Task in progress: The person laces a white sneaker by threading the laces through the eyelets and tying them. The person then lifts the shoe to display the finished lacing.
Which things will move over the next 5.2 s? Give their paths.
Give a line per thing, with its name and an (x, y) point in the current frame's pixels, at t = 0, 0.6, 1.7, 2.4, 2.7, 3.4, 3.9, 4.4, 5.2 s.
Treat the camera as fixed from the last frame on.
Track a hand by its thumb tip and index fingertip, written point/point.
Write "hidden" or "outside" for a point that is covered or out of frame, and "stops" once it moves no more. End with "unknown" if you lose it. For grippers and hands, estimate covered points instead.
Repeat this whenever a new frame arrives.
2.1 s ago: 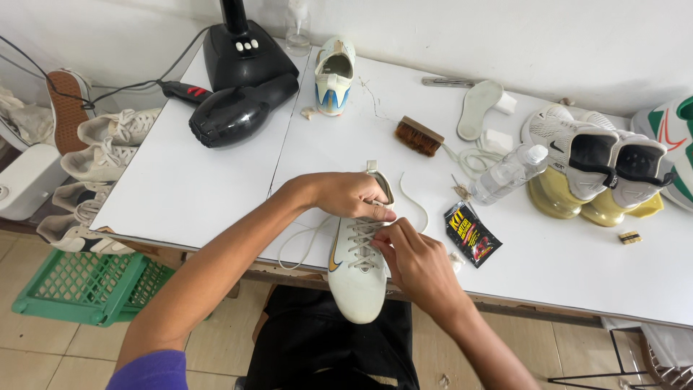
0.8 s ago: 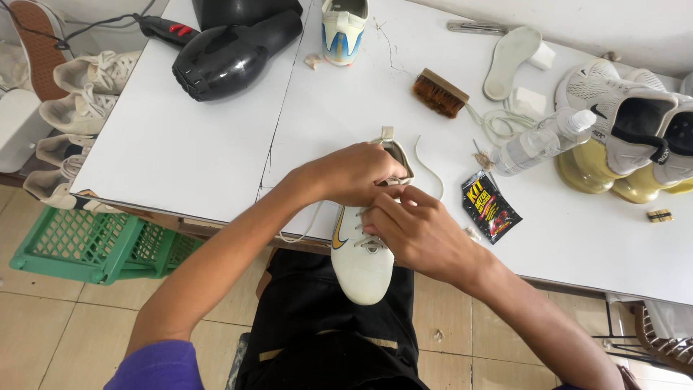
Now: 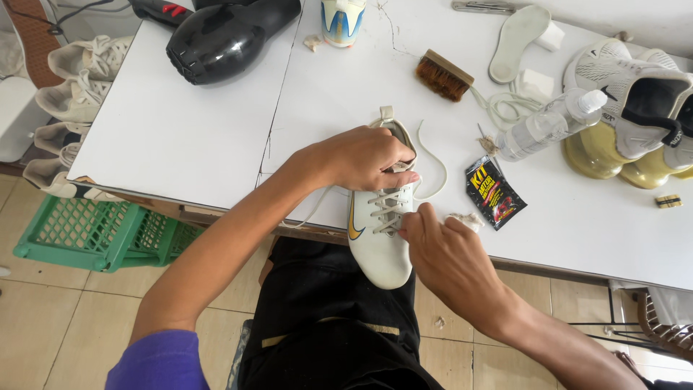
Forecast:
white sneaker with gold swoosh: (380, 214) (374, 216) (381, 221) (385, 220) (355, 203) (370, 202) (374, 207) (376, 209) (381, 208)
white shoelace: (388, 203) (380, 205) (386, 208) (391, 209) (360, 194) (373, 195) (379, 200) (376, 198) (376, 192)
left hand: (414, 178)/(380, 177) (414, 175)/(380, 176) (422, 175)/(398, 180) (435, 177)/(381, 177) (403, 175)/(356, 161) (400, 168)/(364, 163) (411, 176)/(359, 164) (415, 164)/(371, 162) (413, 172)/(372, 165)
right hand: (406, 230)/(415, 233) (384, 224)/(391, 229) (386, 225)/(393, 226) (404, 218)/(412, 220) (504, 204)/(487, 210) (397, 194)/(398, 198) (403, 215)/(399, 205) (384, 203)/(378, 210) (378, 203)/(373, 202)

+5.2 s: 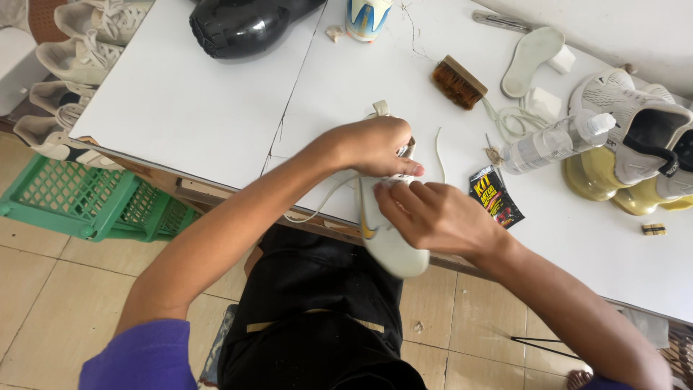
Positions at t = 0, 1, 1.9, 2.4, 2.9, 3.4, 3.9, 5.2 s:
white sneaker with gold swoosh: (388, 204) (402, 205) (397, 209) (390, 208) (391, 207) (387, 206) (391, 206) (385, 228)
white shoelace: (388, 186) (402, 195) (398, 198) (392, 197) (393, 196) (386, 191) (395, 190) (388, 208)
left hand: (424, 172)/(384, 160) (418, 168)/(390, 171) (427, 162)/(385, 168) (429, 162)/(370, 167) (428, 161)/(375, 162) (416, 159)/(374, 165) (432, 162)/(377, 165) (414, 185)/(376, 180)
right hand: (389, 197)/(384, 196) (409, 185)/(406, 181) (420, 186)/(417, 188) (424, 192)/(423, 187) (407, 186)/(408, 184) (409, 175)/(411, 183) (415, 185)/(421, 187) (420, 199)/(417, 201)

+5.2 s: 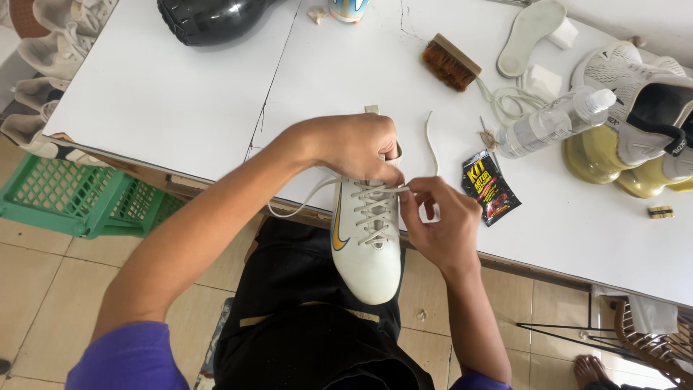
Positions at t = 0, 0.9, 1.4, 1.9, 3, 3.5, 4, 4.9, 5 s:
white sneaker with gold swoosh: (367, 221) (370, 201) (379, 187) (379, 187) (379, 187) (379, 187) (380, 184) (376, 189) (376, 189)
white shoelace: (375, 199) (376, 177) (376, 154) (397, 157) (445, 191) (406, 189) (382, 158) (387, 159) (389, 163)
left hand: (403, 175)/(361, 170) (347, 146)/(347, 159) (261, 135)/(203, 154) unknown
right hand: (409, 189)/(406, 191) (388, 136)/(399, 161) (409, 153)/(420, 133) (511, 152)/(498, 139) outside (516, 102)/(507, 99) (384, 122)/(387, 138) (442, 179)/(436, 159) (483, 174)/(472, 168)

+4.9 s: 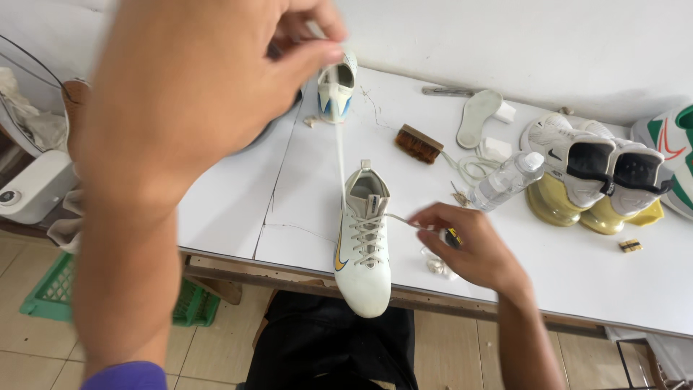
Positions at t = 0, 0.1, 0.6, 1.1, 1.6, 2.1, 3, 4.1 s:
white shoelace: (366, 220) (366, 221) (378, 225) (382, 224) (376, 226) (364, 225) (355, 222) (366, 240)
left hand: (327, 51)/(312, 59) (373, 48)/(362, 26) (427, 10)/outside outside outside (353, 223)/(340, 220) (290, 202)/(282, 215) (406, 11)/outside
right hand: (417, 233)/(410, 218) (443, 224)/(434, 221) (477, 60)/(504, 29) (489, 18)/(486, 25) (509, 10)/(502, 23) (356, 197)/(358, 204) (377, 220)/(392, 198) (464, 66)/(510, 51)

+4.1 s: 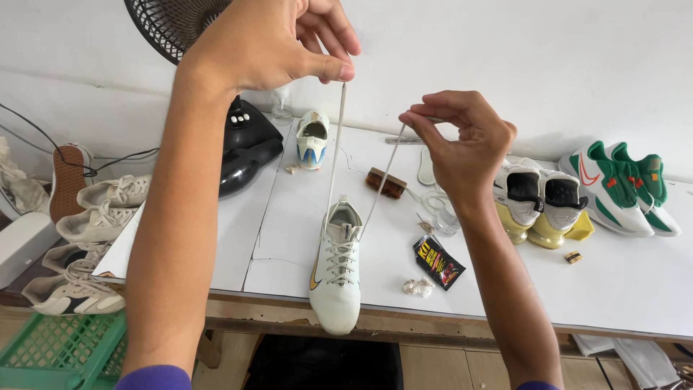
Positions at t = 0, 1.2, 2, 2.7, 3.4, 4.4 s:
white shoelace: (341, 243) (340, 239) (343, 239) (353, 211) (351, 236) (345, 230)
left hand: (356, 79)/(354, 57) (370, 71)/(364, 51) (373, 78)/(371, 57) (394, 110)/(387, 95) (382, 154)/(376, 158) (343, 187)/(338, 182)
right hand: (400, 112)/(427, 101) (424, 67)/(431, 95) (424, 60)/(428, 89) (387, 112)/(363, 136) (387, 128)/(382, 131) (398, 172)/(386, 176)

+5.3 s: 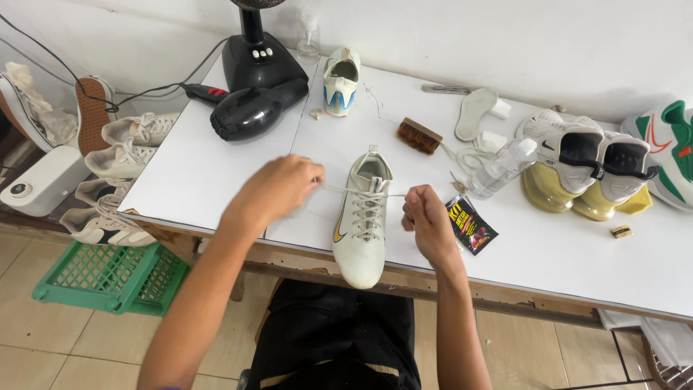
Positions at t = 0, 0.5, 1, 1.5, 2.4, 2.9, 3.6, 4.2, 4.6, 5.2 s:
white sneaker with gold swoosh: (362, 221) (362, 221) (362, 221) (362, 221) (362, 221) (362, 221) (362, 221) (385, 236) (421, 181) (410, 66)
white shoelace: (368, 196) (375, 192) (375, 196) (373, 198) (376, 196) (375, 203) (374, 207) (400, 212) stops
left hand: (314, 186)/(316, 191) (384, 167)/(388, 167) (386, 193)/(384, 158) (380, 183)/(385, 176) (378, 180)/(380, 181) (380, 182)/(377, 169) (345, 186)/(342, 180) (383, 279)/(378, 250) (394, 236)/(395, 209) (384, 140)/(372, 132)
right hand: (413, 197)/(405, 204) (410, 167)/(396, 171) (379, 171)/(375, 165) (396, 168)/(386, 164) (376, 199)/(382, 166) (379, 184)/(381, 185) (413, 211)/(412, 216) (396, 270)/(404, 236) (444, 223)/(408, 215) (421, 95)/(427, 92)

